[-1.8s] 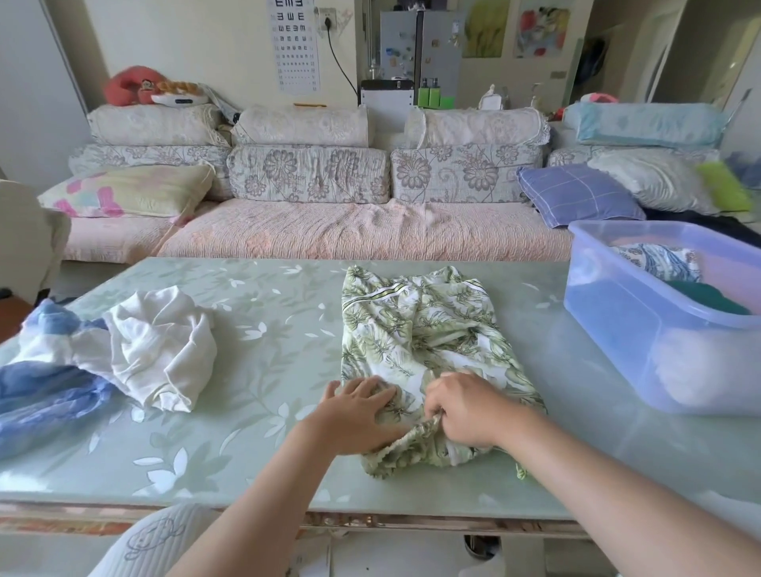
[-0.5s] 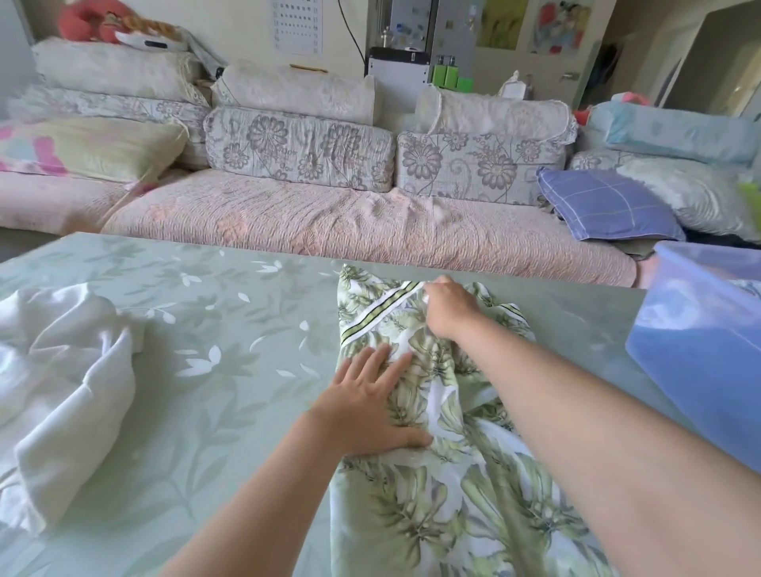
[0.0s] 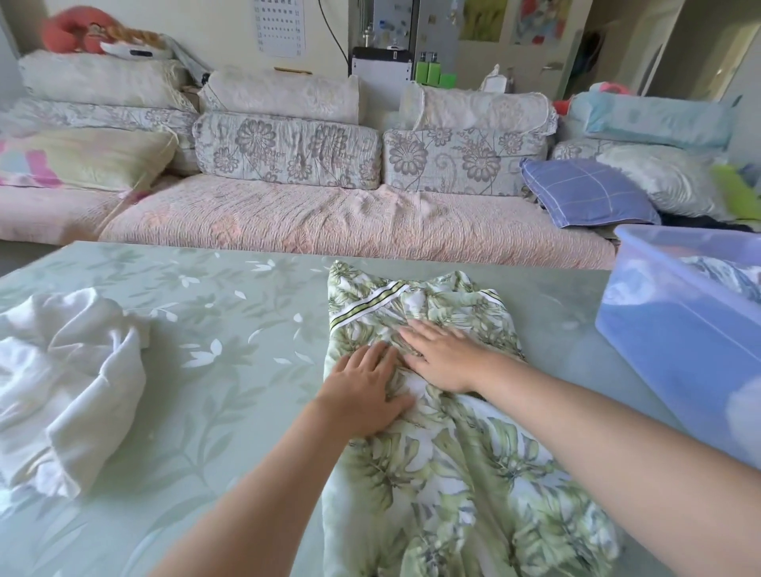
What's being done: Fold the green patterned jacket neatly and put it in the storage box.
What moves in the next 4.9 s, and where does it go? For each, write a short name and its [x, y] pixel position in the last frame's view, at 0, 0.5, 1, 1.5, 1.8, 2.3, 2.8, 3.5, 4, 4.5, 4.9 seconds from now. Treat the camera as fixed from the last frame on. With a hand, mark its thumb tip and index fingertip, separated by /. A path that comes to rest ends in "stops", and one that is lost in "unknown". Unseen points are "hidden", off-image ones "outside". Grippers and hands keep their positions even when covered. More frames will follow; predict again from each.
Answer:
green leaf-patterned jacket: [434, 407] [439, 405] [452, 417] [448, 403] [457, 415] [408, 438] [399, 429] [399, 391] [399, 377] [376, 368] [371, 380]
left hand: [415, 391]/[394, 340] [468, 473]/[445, 400] [503, 526]/[472, 437] [527, 500]/[504, 428] [512, 453]/[498, 401] [411, 405]/[391, 396] [378, 371]/[379, 333] [415, 348]/[425, 334] [428, 301]/[408, 264] [333, 292]/[343, 261] [356, 320]/[350, 298]
right hand: [405, 351]/[400, 324] [446, 432]/[431, 386] [510, 467]/[501, 412] [573, 457]/[572, 432] [562, 449]/[582, 443] [429, 422]/[403, 431] [459, 389]/[421, 385] [486, 339]/[457, 316] [447, 270]/[429, 255] [386, 304]/[385, 276] [381, 320]/[391, 287]

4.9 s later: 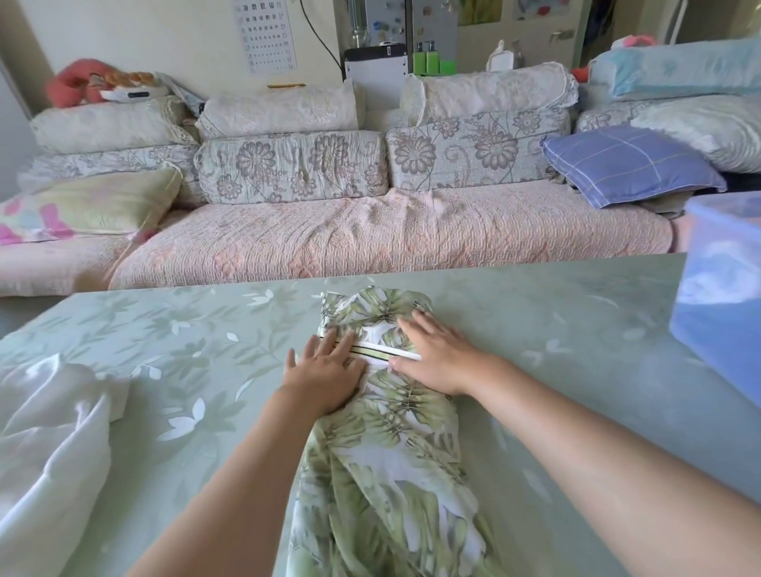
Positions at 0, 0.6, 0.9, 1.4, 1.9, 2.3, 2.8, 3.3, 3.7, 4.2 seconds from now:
green leaf-patterned jacket: [386, 431] [384, 431] [386, 431] [386, 449] [386, 537] [385, 562] outside outside outside [352, 564]
left hand: [361, 357]/[353, 330] [351, 355]/[343, 337] [368, 340]/[352, 314] [346, 348]/[342, 317] [418, 546]/[446, 540] outside outside outside outside outside
right hand: [390, 356]/[400, 311] [371, 385]/[388, 301] [369, 382]/[386, 309] [383, 374]/[399, 330] [429, 495]/[432, 495] outside/[424, 550] outside outside outside outside

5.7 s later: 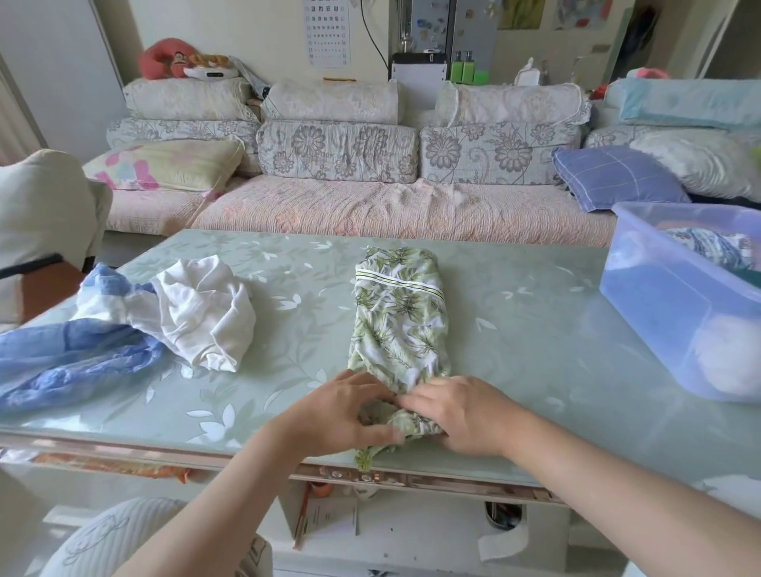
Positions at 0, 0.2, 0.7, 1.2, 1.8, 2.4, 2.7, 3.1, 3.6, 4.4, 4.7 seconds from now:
green leaf-patterned jacket: [400, 345] [401, 334] [414, 339] [411, 334] [413, 329] [412, 327] [411, 332] [411, 321] stops
left hand: [406, 434]/[400, 396] [387, 443]/[403, 369] [377, 328]/[376, 302] [410, 360]/[423, 337] [423, 400]/[423, 352] [396, 357]/[392, 362] [383, 337]/[383, 320] [442, 375]/[428, 323] [415, 368]/[406, 333] [429, 345]/[430, 329] [430, 351]/[427, 323]
right hand: [432, 433]/[400, 399] [429, 394]/[417, 383] [436, 336]/[435, 305] [423, 367]/[420, 327] [434, 361]/[425, 316] [462, 350]/[477, 352] [446, 331]/[459, 339] [460, 321]/[452, 300] [444, 365]/[432, 335] [441, 335]/[432, 319] [436, 343]/[422, 327]

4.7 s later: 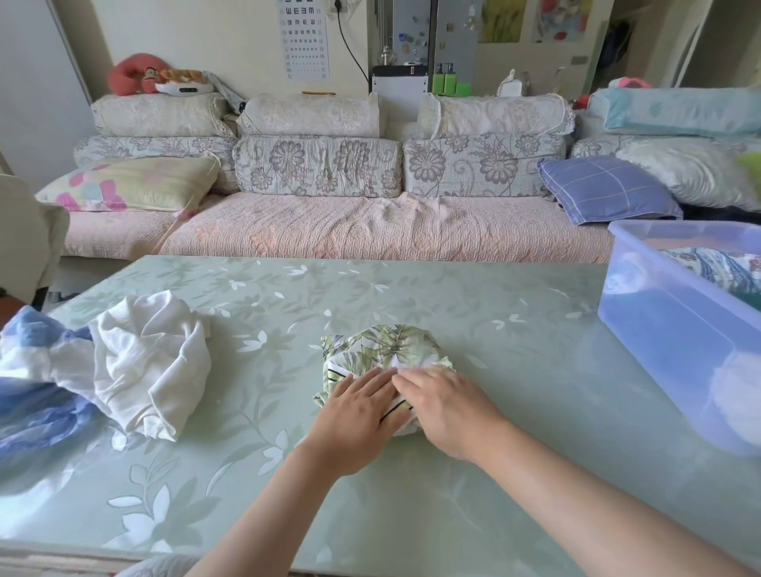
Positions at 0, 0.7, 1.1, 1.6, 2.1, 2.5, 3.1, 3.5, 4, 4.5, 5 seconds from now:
green leaf-patterned jacket: [385, 375] [404, 408] [406, 399] [400, 393] [405, 393] [427, 388] outside outside outside outside outside
left hand: [409, 409]/[406, 371] [378, 415]/[353, 402] [379, 375]/[375, 352] [389, 377]/[395, 355] [382, 376]/[397, 354] [380, 392]/[415, 350] [622, 267]/[691, 223] [731, 280]/outside outside outside outside
right hand: [416, 397]/[401, 374] [422, 401]/[421, 381] [431, 372]/[446, 373] [414, 391]/[403, 350] [436, 400]/[406, 355] [466, 386]/[430, 357] outside/[730, 219] outside outside outside outside

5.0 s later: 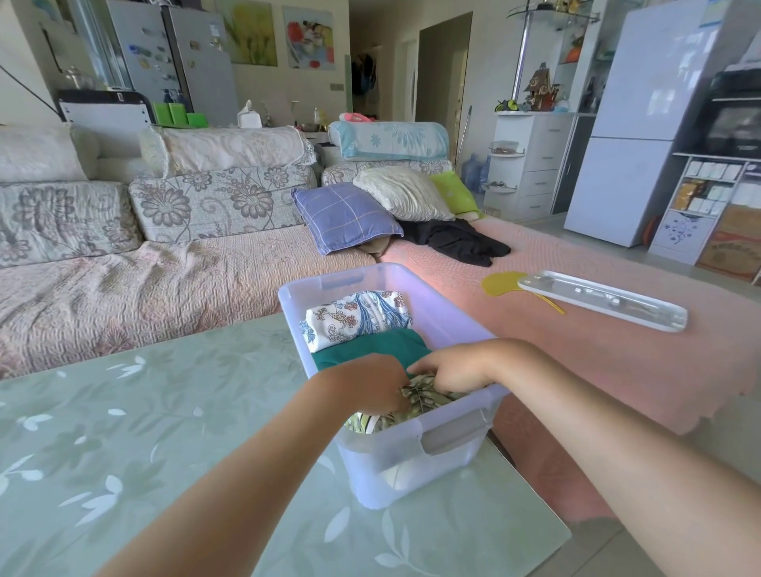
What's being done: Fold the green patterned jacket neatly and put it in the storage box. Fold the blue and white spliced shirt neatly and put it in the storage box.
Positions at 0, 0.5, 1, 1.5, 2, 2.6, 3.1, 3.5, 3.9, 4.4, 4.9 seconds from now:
green leaf-patterned jacket: [414, 403] [401, 417] [401, 417] hidden hidden hidden hidden hidden hidden hidden hidden
left hand: [403, 396]/[396, 397] [344, 341]/[357, 342] outside outside outside outside outside outside outside outside outside
right hand: [449, 379]/[407, 373] [383, 353]/[359, 358] outside outside outside [97, 533]/[126, 505] [26, 552]/[8, 535] outside [107, 430]/[140, 418] [41, 500]/[74, 453] outside

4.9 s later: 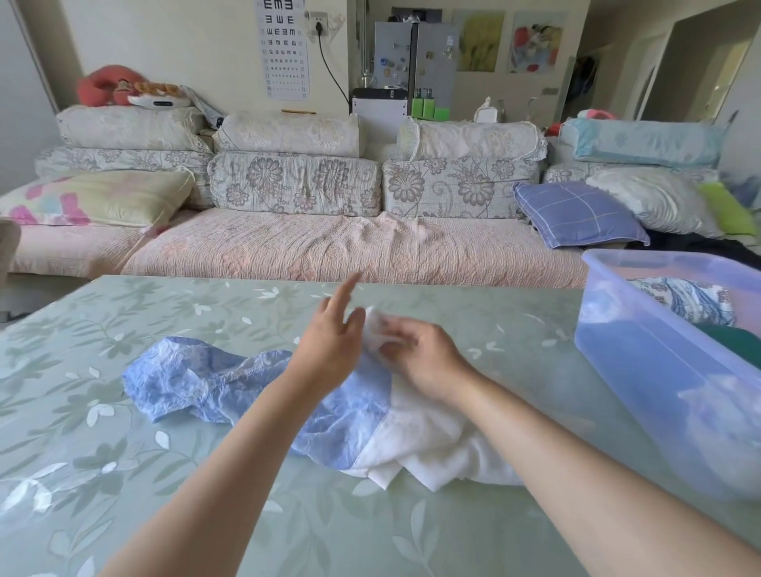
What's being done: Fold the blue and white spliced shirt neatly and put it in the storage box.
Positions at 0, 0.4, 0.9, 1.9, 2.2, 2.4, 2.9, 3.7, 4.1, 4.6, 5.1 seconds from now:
blue and white spliced shirt: [363, 410] [343, 430] [330, 469] [348, 467] [348, 467] [343, 468] [373, 405] [389, 393] [381, 397] [380, 429] [370, 430]
left hand: [363, 307]/[362, 270] [294, 375]/[306, 374] [307, 384]/[313, 344] [311, 392]/[322, 350] [271, 415]/[280, 401] [272, 386]/[286, 349] [325, 331]/[338, 284] [359, 424]/[388, 408] [416, 460]/[430, 420] [290, 398]/[310, 392] [387, 509]/[402, 471]
right hand: [378, 349]/[366, 333] [380, 372]/[362, 373] [373, 400]/[368, 396] [371, 398]/[371, 399] [375, 397]/[358, 375] [383, 430]/[377, 421] [446, 305]/[439, 309] [449, 403]/[438, 354] [474, 472]/[451, 434] [475, 416]/[436, 410] [492, 466]/[452, 447]

